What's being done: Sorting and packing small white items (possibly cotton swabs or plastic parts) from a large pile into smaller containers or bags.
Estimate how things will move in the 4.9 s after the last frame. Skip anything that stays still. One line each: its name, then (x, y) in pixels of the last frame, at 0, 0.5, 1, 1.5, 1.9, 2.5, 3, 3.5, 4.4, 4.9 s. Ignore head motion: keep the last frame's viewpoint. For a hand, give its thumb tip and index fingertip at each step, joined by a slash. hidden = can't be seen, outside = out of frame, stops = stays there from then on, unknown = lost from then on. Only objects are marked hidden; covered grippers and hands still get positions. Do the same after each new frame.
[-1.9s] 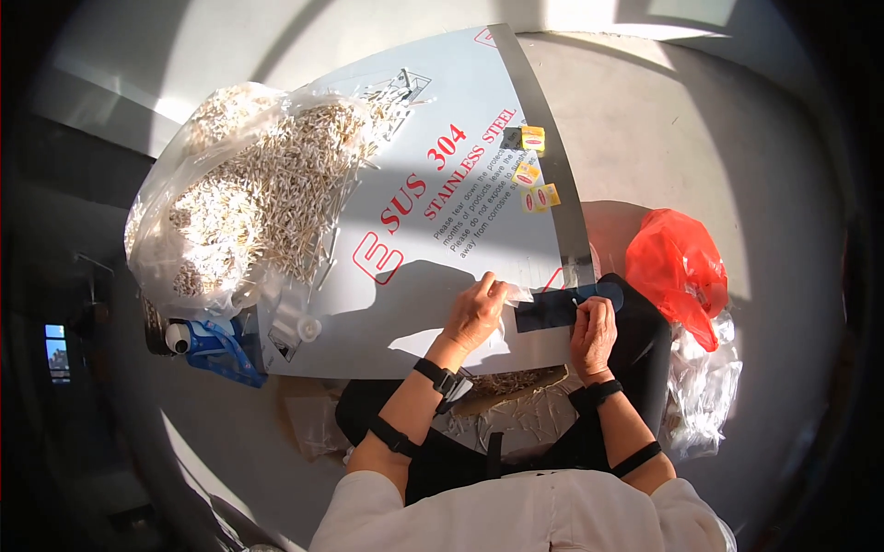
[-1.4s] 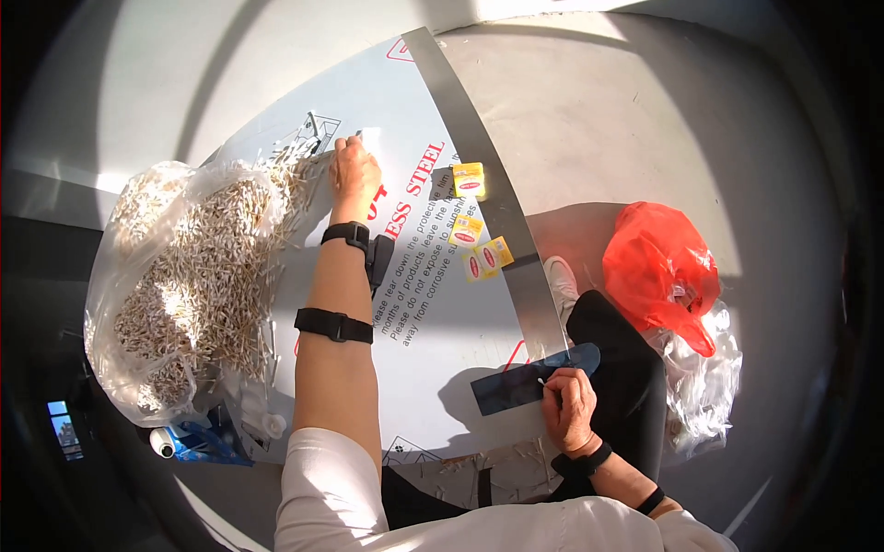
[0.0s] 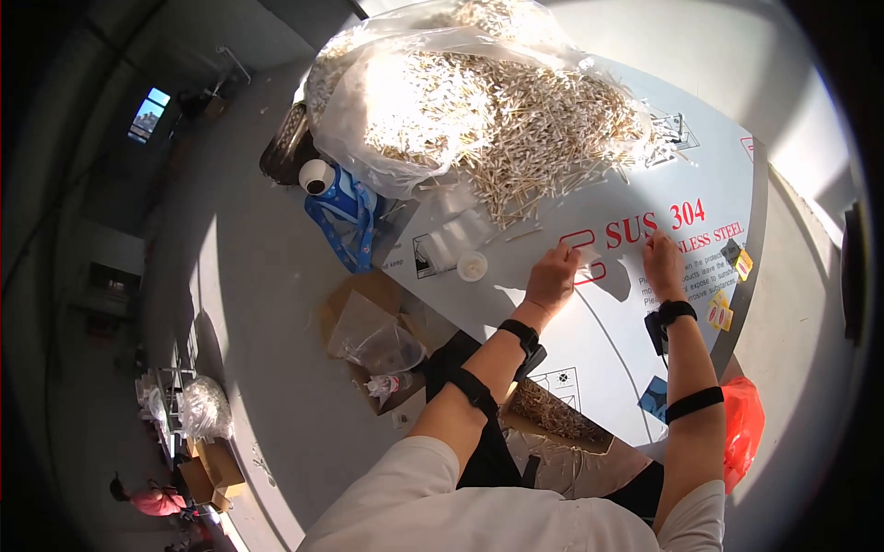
crumpled white tissue: (586, 257) (559, 330) (631, 323) (569, 327) (658, 304) (695, 379) (628, 379) (688, 420) (549, 408) (535, 423)
left hand: (567, 267)/(570, 260) (549, 342)/(554, 338) (618, 333)/(623, 323) (558, 346)/(569, 335) (640, 312)/(648, 301) (694, 370)/(693, 372) (611, 392)/(622, 383) (681, 411)/(687, 413) (539, 408)/(545, 403) (541, 411)/(547, 402)
right hand: (648, 244)/(650, 244) (681, 317)/(681, 317) (671, 377)/(674, 378) (615, 285)/(616, 279) (584, 433)/(589, 425) (576, 451)/(583, 443) (567, 467)/(567, 462) (609, 485)/(609, 483) outside outside

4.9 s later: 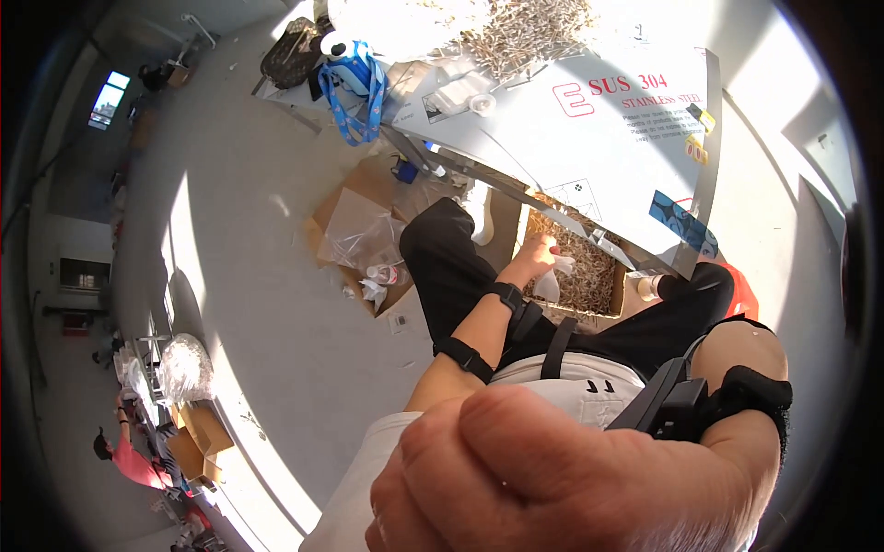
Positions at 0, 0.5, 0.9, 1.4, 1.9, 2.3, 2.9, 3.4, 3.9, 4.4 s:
crumpled white tissue: (555, 273) (560, 274) (564, 275) (572, 277) (573, 280) (582, 259) (599, 215) (527, 133) (607, 187) (631, 204)
left hand: (560, 257)/(564, 250) (557, 256)/(562, 254) (561, 260)/(565, 254) (567, 256)/(573, 255) (567, 260)/(576, 261) (559, 237)/(556, 238) (599, 215)/(600, 209) (528, 137)/(528, 131) (595, 195)/(601, 187) (613, 201)/(628, 192)
right hand: (610, 547)/(624, 535) (619, 486)/(634, 474) (559, 440)/(561, 427) (478, 433)/(449, 436) (477, 420)/(428, 431) (582, 272)/(575, 243) (583, 229)/(583, 211) (593, 212)/(587, 204) (650, 235)/(646, 229) (688, 240)/(709, 230)

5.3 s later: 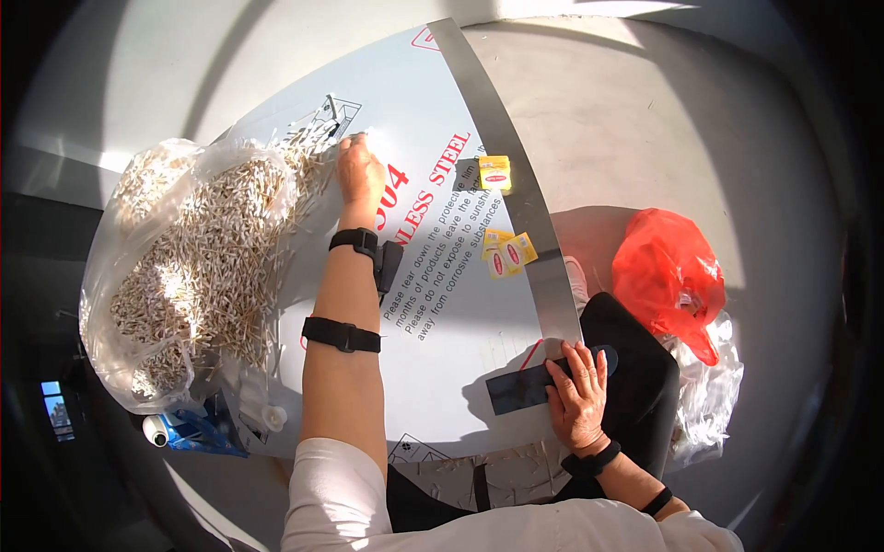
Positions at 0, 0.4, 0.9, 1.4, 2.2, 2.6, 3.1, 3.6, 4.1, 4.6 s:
crumpled white tissue: (370, 139) (486, 100) (491, 111) (535, 184) (462, 334) (460, 331) (463, 324) (510, 192) (532, 314) (468, 390)
thick stack of yellow labels: (495, 172) (495, 172) (493, 186) (588, 176) (501, 169) stops
bunch of loose yellow labels: (507, 253) (507, 253) (507, 253) (507, 253) (502, 255) (496, 262) (498, 267) (613, 252) (529, 229) (511, 241)
left hand: (368, 151)/(366, 137) (468, 102)/(488, 88) (482, 115)/(491, 103) (531, 164)/(538, 176) (442, 338)/(459, 328) (440, 333)/(457, 323) (446, 328)/(461, 317) (505, 199)/(501, 192) (523, 308)/(534, 310) (461, 373)/(472, 376)
right hand: (556, 391)/(552, 364) (563, 373)/(569, 343) (490, 188)/(506, 167) (584, 173)/(597, 169) (507, 251)/(505, 229) (505, 264)/(501, 242) (502, 263)/(500, 252) (602, 264)/(602, 245) (521, 238)/(522, 219) (551, 240)/(556, 215)

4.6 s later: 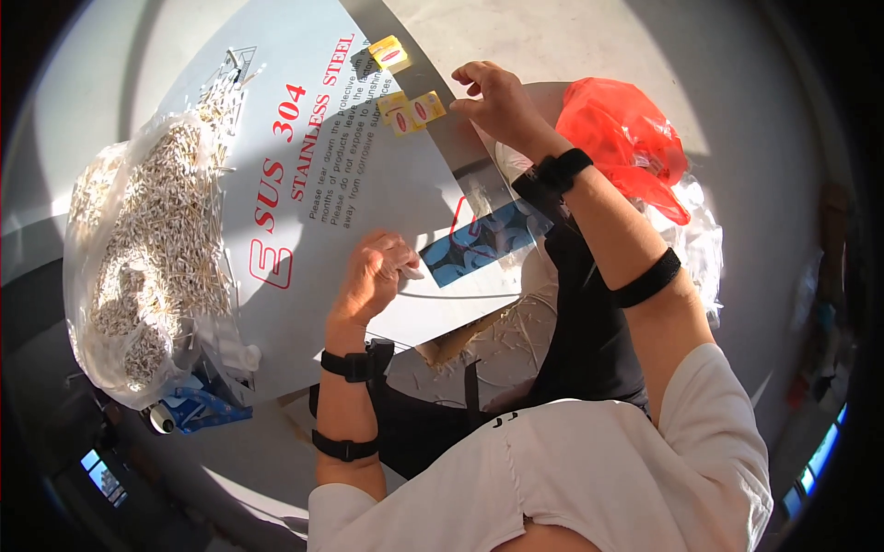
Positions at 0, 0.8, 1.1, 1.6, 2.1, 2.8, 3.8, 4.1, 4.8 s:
crumpled white tissue: (410, 272) (412, 282) (408, 298) (491, 240) (538, 199) (473, 293) (358, 358) (369, 336) (360, 184)
left hand: (399, 257)/(410, 257) (400, 280)/(409, 274) (405, 305)/(402, 295) (488, 249)/(484, 243) (523, 203)/(527, 194) (465, 297)/(471, 292) (360, 361)/(349, 360) (374, 339)/(356, 328) (241, 260)/(212, 252)
right hand: (455, 104)/(455, 81) (540, 196)/(549, 181) (533, 210)/(534, 212) (540, 202)/(530, 212) (563, 187)/(522, 180) (553, 211)/(541, 208) (412, 322)/(403, 299) (366, 317)/(365, 305) (353, 158)/(359, 154)

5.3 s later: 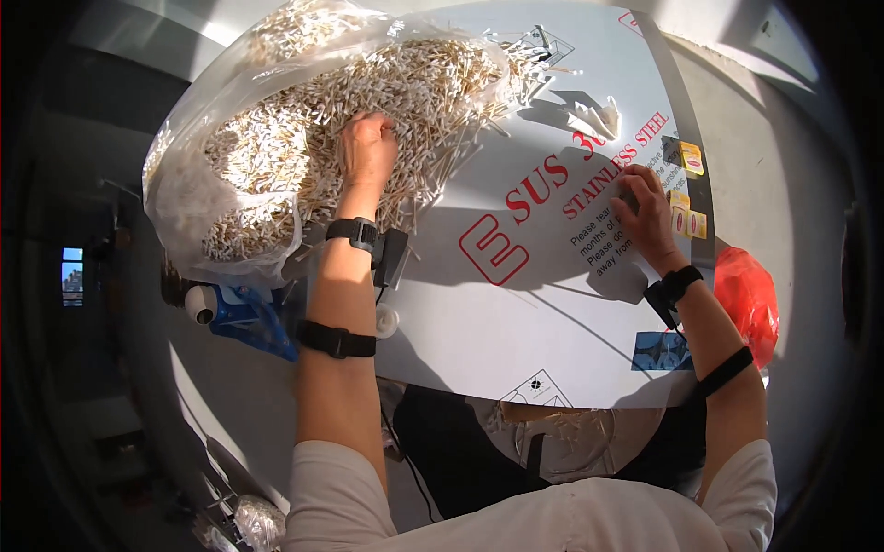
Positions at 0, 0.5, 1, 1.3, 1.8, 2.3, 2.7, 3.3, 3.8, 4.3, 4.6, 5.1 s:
left hand: (381, 132)/(387, 125) (389, 124)/(385, 120) (392, 132)/(386, 133) (382, 208)/(373, 211) (530, 425)/(521, 421) (389, 165)/(381, 138) (375, 137)/(370, 121) (412, 117)/(372, 70) (388, 136)/(363, 99) (401, 142)/(360, 114) (316, 106)/(288, 95) (371, 149)/(342, 111)

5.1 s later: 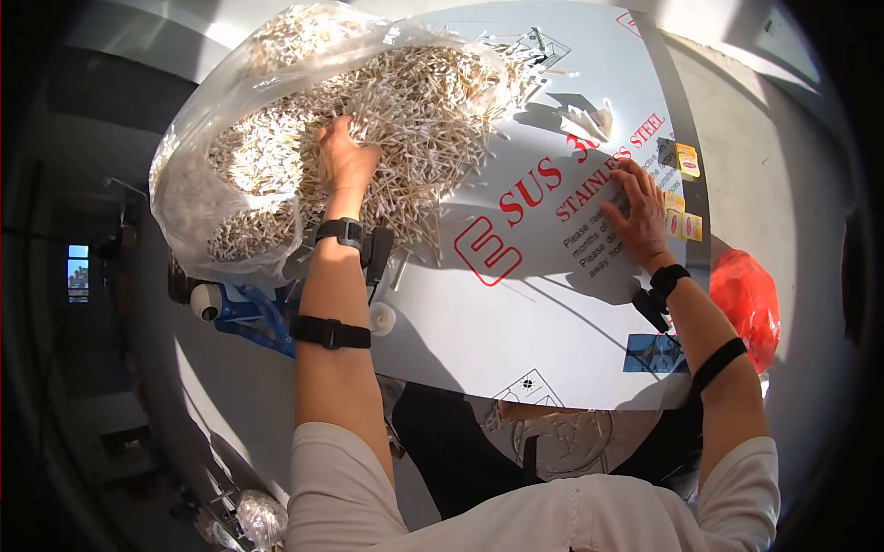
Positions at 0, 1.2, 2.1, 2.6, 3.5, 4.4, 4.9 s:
handful of cotton swabs: hidden hidden (374, 134) (349, 148) (515, 207) stops
left hand: (376, 151)/(349, 115) (345, 118)/(309, 93) (397, 151)/(349, 101) (359, 138)/(347, 115) (385, 131)/(386, 132) (530, 426)/(530, 426) (413, 261)/(406, 266)

